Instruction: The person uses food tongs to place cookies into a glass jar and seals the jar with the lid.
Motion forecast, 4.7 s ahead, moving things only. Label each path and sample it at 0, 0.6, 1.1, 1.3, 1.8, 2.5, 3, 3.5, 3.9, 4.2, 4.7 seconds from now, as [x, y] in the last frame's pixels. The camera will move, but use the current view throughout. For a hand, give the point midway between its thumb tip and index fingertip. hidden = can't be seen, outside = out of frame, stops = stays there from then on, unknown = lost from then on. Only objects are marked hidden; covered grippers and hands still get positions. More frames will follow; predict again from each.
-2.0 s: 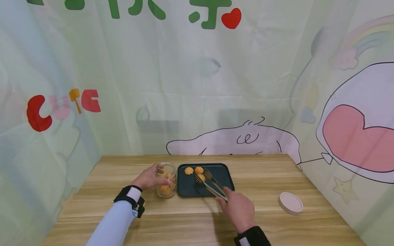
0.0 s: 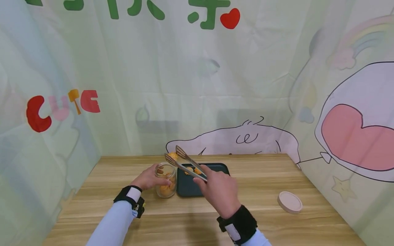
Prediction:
metal food tongs: [188, 166] [183, 170] [192, 169] [197, 167] [207, 170] [209, 173] [207, 173] [207, 173] [208, 175] [208, 177] [212, 184]
golden swirl cookie: [173, 156] [165, 175] hidden hidden hidden hidden hidden hidden hidden hidden hidden
right hand: [202, 173] [197, 177] [205, 174] [209, 173] [219, 179] [220, 177] [217, 176] [218, 178] [218, 182] [218, 185] [222, 189]

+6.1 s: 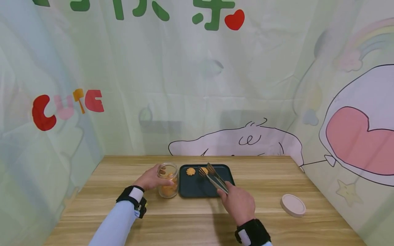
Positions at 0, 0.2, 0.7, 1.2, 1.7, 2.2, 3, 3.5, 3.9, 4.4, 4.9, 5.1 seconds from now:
metal food tongs: [217, 181] [214, 178] [210, 170] [198, 167] [187, 168] [189, 169] [197, 167] [202, 169] [204, 176] [200, 177] stops
golden swirl cookie: [204, 171] [202, 167] [197, 159] [184, 155] [171, 158] [167, 174] stops
right hand: [226, 186] [225, 183] [220, 177] [210, 173] [199, 175] [201, 174] [209, 172] [213, 175] [215, 185] [211, 182] [210, 184] [211, 186]

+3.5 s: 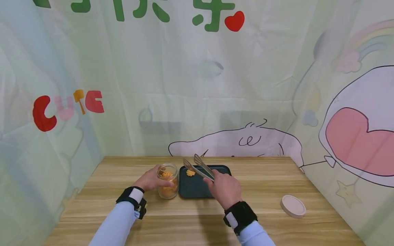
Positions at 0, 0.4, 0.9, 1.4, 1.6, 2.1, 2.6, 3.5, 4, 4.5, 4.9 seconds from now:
metal food tongs: [202, 169] [204, 176] [200, 178] [201, 179] [201, 180] [206, 184] [213, 185] [214, 176] [209, 171] [197, 168] [189, 169]
golden swirl cookie: [191, 172] [191, 172] [191, 172] [191, 174] [192, 174] [196, 177] [203, 177] [202, 167] [196, 160] [182, 157] [174, 158]
right hand: [213, 176] [215, 185] [211, 183] [210, 185] [211, 186] [216, 190] [223, 190] [224, 181] [219, 177] [209, 175] [202, 176]

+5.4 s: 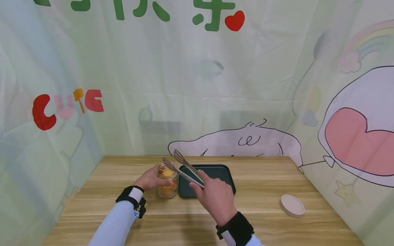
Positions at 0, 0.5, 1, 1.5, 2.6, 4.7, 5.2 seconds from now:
metal food tongs: [187, 172] [191, 169] [204, 164] [221, 171] [224, 188] stops
white round jar lid: [292, 206] [292, 206] [292, 206] [292, 206] [292, 206] [290, 207] [281, 200]
right hand: [199, 177] [203, 174] [215, 171] [232, 177] [243, 186] [287, 208] [280, 198]

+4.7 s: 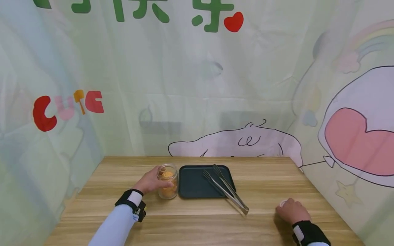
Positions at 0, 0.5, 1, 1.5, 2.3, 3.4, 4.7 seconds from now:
clear glass jar: [167, 182] [167, 188] [175, 196] [186, 202] [194, 203] stops
white round jar lid: [290, 207] [281, 200] [262, 185] [241, 185] [213, 195] [207, 199] [206, 200]
golden swirl cookie: [167, 174] [167, 181] [177, 189] [194, 200] hidden hidden hidden
left hand: [174, 177] [174, 181] [184, 190] [197, 199] [209, 204] stops
right hand: [287, 209] [280, 199] [261, 179] [243, 179] [213, 186] [209, 189] [208, 193]

